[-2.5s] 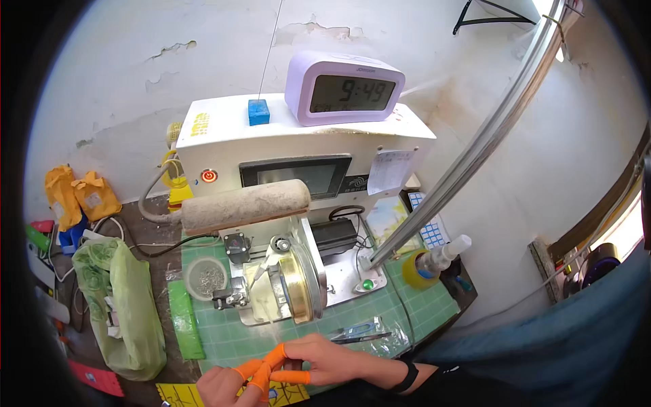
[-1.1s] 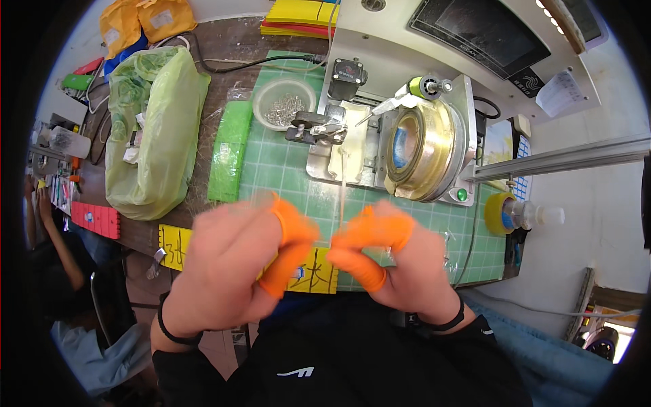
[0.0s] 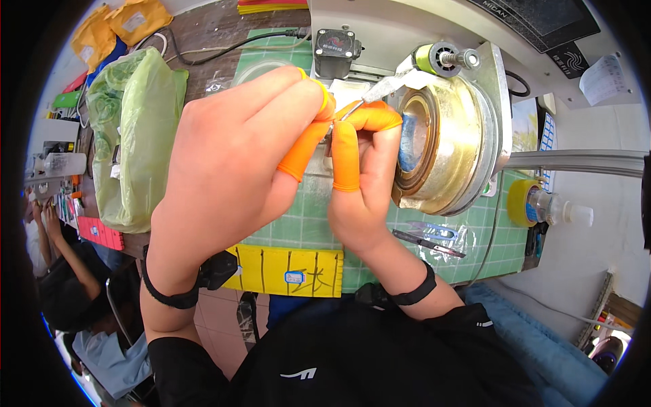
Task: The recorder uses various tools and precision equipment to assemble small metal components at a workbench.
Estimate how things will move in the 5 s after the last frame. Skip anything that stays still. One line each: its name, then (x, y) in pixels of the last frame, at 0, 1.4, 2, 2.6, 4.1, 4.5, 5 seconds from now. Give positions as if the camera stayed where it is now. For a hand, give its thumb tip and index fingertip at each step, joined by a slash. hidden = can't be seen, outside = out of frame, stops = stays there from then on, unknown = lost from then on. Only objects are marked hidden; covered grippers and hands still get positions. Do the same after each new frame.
left hand: (291, 129)/(305, 113) (289, 157)/(304, 139) (261, 159)/(263, 145) (240, 177)/(257, 151) (506, 386)/(534, 347) (458, 361)/(468, 332) (241, 267)/(229, 245)
right hand: (327, 135)/(341, 125) (371, 135)/(349, 111) (468, 251)/(391, 261) unknown

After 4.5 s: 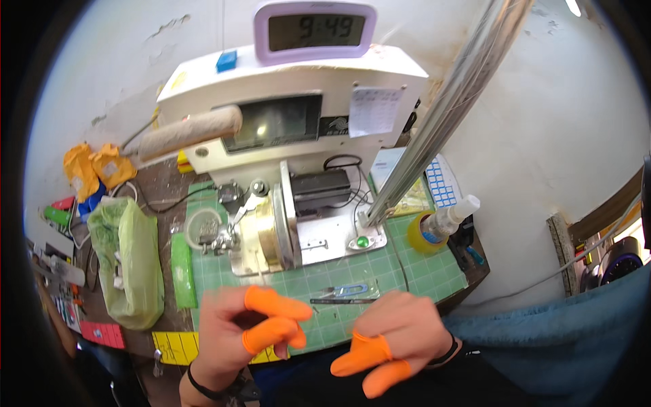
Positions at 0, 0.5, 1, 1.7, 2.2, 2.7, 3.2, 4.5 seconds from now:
left hand: (294, 327)/(299, 311) (200, 317)/(191, 302) (212, 250)/(213, 231) (183, 252)/(183, 240) (196, 255)/(198, 242) (174, 256)/(179, 234) (195, 245)/(202, 223) unknown
right hand: (362, 383)/(346, 367) (353, 290)/(362, 280) (300, 226)/(298, 217) (342, 217)/(340, 202) (362, 222)/(362, 210) (405, 212)/(405, 202) (446, 206)/(445, 191) (241, 206)/(234, 203)

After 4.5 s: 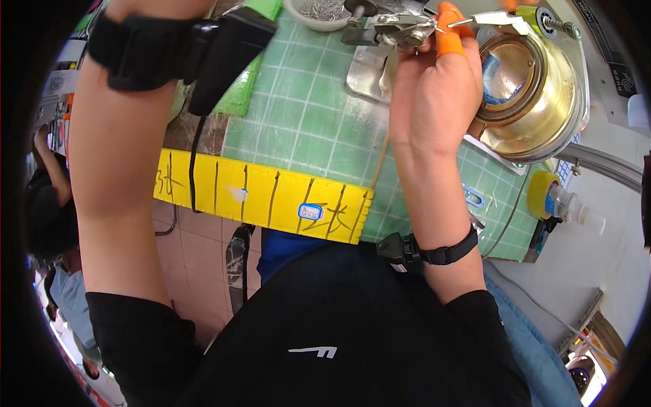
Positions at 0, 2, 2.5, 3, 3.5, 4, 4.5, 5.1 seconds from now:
thin wooden stick: (380, 161) (391, 117) (457, 118) (417, 125) (401, 150) stops
right hand: (464, 12)/outside (394, 180)/(382, 160) (455, 213)/(465, 175) (413, 211)/(432, 165) (530, 199)/(532, 174) (545, 199)/(530, 178) (539, 192)/(524, 175) (534, 207)/(522, 191)

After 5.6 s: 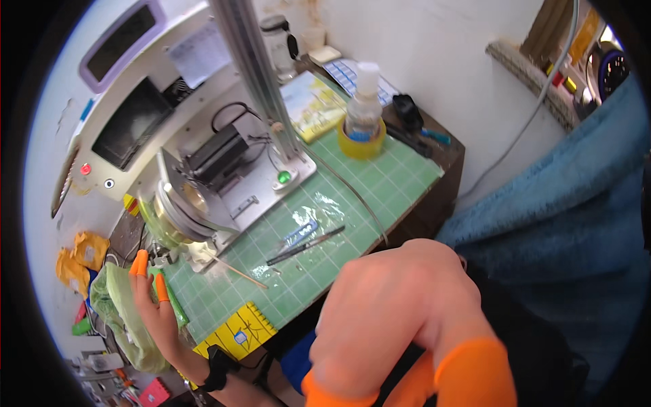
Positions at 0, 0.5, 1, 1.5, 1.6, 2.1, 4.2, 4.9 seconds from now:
left hand: (157, 280)/(144, 254) (154, 283)/(140, 259) (161, 289)/(145, 260) (163, 288)/(144, 259) (166, 288)/(146, 257) (169, 289)/(147, 256) (174, 278)/(148, 252) (177, 276)/(152, 257)
right hand: (404, 400)/(358, 387) (503, 354)/(470, 351) (553, 135)/(549, 83) (517, 95)/(511, 87) (525, 97)/(519, 89) (522, 102)/(516, 89) (527, 81)/(522, 72) (527, 77)/(517, 67)

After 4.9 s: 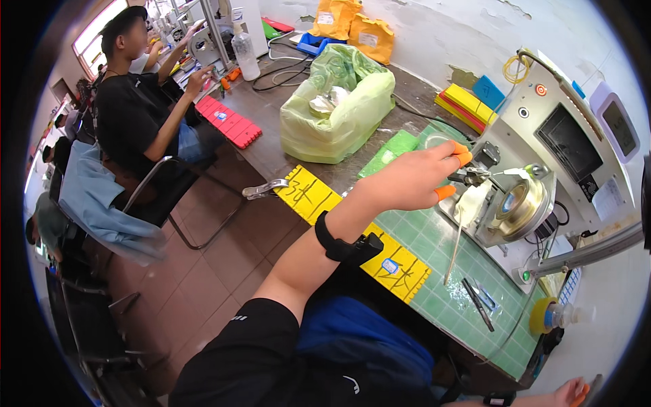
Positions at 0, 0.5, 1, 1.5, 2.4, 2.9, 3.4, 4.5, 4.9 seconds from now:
blue thread snips: (484, 297) (484, 297) (486, 299) (480, 297) (490, 208) (486, 204) (480, 268) (498, 303) (498, 303)
left hand: (452, 191)/(468, 161) (453, 193)/(473, 162) (466, 167)/(475, 160) (482, 180)/(481, 176) (484, 179)/(482, 175) (485, 177)/(484, 173) (448, 123)/(456, 120) (363, 125)/(383, 112) (408, 144)/(431, 126)

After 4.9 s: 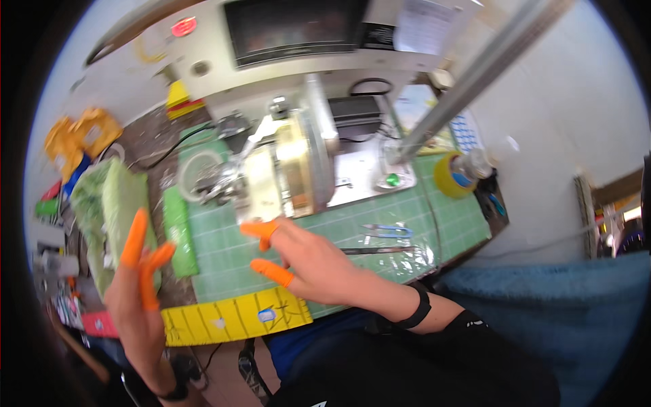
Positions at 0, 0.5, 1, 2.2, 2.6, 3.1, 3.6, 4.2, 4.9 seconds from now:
small white glue bottle: (501, 152) (501, 152) (501, 152) (501, 152) (501, 152) (501, 152) (525, 150) (387, 91) (352, 106)
left hand: (148, 262)/(143, 219) (223, 207)/(218, 159) (210, 198)/(205, 160) (230, 193)/(230, 181) (240, 225)/(244, 213) (224, 201)/(221, 197) (245, 211)/(237, 199) (251, 208)/(242, 200) (252, 208)/(241, 201)
right hand: (264, 267)/(255, 227) (235, 190)/(233, 178) (218, 196)/(213, 173) (244, 183)/(240, 176) (260, 209)/(250, 216) (438, 218)/(425, 219) (536, 157)/(532, 145) (331, 91)/(343, 60) (296, 120)/(306, 88)

